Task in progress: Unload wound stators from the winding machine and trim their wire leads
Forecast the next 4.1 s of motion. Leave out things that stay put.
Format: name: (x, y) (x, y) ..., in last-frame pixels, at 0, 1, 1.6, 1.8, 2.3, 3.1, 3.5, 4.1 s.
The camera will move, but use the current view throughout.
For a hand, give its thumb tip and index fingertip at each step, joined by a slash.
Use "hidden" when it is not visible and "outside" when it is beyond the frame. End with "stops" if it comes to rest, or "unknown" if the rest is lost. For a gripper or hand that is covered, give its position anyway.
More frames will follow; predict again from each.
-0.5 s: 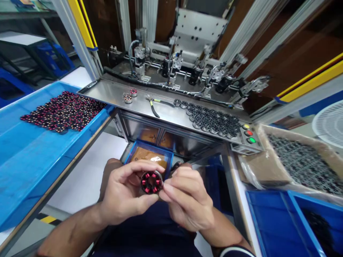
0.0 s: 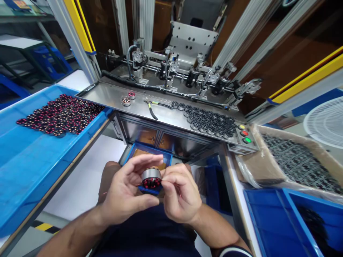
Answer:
round metal stator with red windings: (152, 178) (160, 183) (160, 182) (158, 179) (157, 181) (160, 182) (159, 180) (164, 182)
left hand: (157, 201)/(152, 160) (153, 204)/(160, 176) (160, 195)/(150, 173) (159, 193)/(149, 170) (153, 191)/(148, 173) (158, 190)/(159, 178) (157, 193)/(158, 176) (156, 177)/(169, 185)
right hand: (165, 180)/(161, 184) (173, 185)/(169, 187) (169, 171)/(168, 182) (167, 171)/(166, 182) (166, 171)/(165, 181) (172, 200)/(183, 171) (170, 187)/(169, 183) (176, 182)/(170, 184)

